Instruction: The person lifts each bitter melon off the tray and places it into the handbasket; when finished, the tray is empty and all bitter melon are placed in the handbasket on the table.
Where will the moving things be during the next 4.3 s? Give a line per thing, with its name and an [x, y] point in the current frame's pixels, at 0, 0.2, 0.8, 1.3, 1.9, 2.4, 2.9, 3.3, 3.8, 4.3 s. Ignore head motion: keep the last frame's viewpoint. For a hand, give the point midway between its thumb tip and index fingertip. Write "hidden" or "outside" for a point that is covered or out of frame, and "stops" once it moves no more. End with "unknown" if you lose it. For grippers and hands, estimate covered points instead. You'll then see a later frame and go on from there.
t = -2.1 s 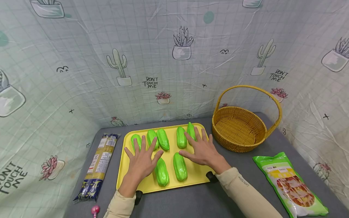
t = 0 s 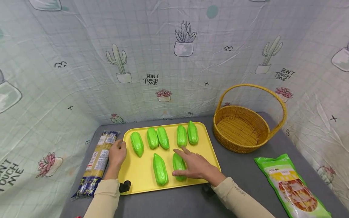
green bitter melon: [179, 166] [179, 166] [179, 166] [178, 166] [178, 165] [178, 165] [178, 162] [184, 152] [202, 137] [218, 129]
right hand: [172, 162] [171, 163] [169, 166] [170, 169] [170, 169] [170, 169] [171, 165] [176, 156] [195, 140] [211, 130]

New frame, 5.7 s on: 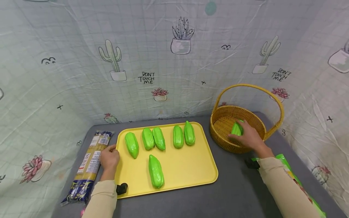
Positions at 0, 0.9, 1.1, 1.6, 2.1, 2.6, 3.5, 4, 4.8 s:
right hand: [232, 128] [234, 132] [235, 132] [235, 132] [234, 133] [235, 133] [225, 127] [192, 143] [153, 169]

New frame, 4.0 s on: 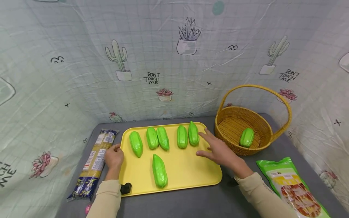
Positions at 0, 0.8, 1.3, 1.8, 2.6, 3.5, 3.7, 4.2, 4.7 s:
green bitter melon: [160, 171] [160, 171] [159, 170] [159, 169] [162, 166] [185, 146] [194, 137] [216, 125] [233, 125]
right hand: [196, 144] [157, 169] [151, 173] [150, 174] [154, 169] [179, 148] [188, 141] [212, 125] [229, 122]

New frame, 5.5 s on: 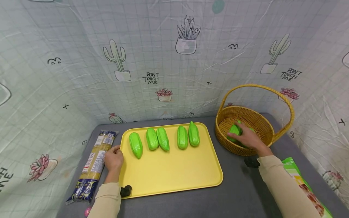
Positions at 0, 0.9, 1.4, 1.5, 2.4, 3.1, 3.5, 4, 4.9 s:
right hand: [230, 128] [232, 131] [232, 131] [231, 131] [227, 123] [204, 127] [193, 132] [190, 133] [188, 134]

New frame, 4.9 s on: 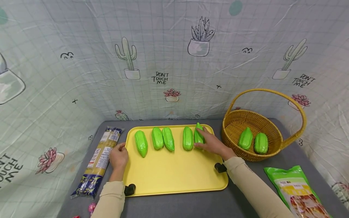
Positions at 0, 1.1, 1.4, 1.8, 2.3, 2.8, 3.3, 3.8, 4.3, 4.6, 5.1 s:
green bitter melon: [199, 136] [201, 135] [204, 132] [209, 129] [218, 128] [225, 126] [231, 125] [234, 126] [233, 129] [234, 130] [236, 132]
right hand: [194, 136] [197, 136] [200, 134] [205, 132] [214, 130] [222, 128] [228, 126] [231, 126] [231, 128] stops

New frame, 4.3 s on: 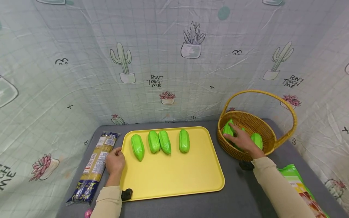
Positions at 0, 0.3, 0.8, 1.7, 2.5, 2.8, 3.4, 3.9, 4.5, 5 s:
green bitter melon: [228, 130] [229, 131] [231, 133] [233, 134] stops
right hand: [226, 129] [225, 130] [226, 131] [228, 133] [228, 133] [230, 133] [229, 129] [220, 126] [206, 128] [196, 133]

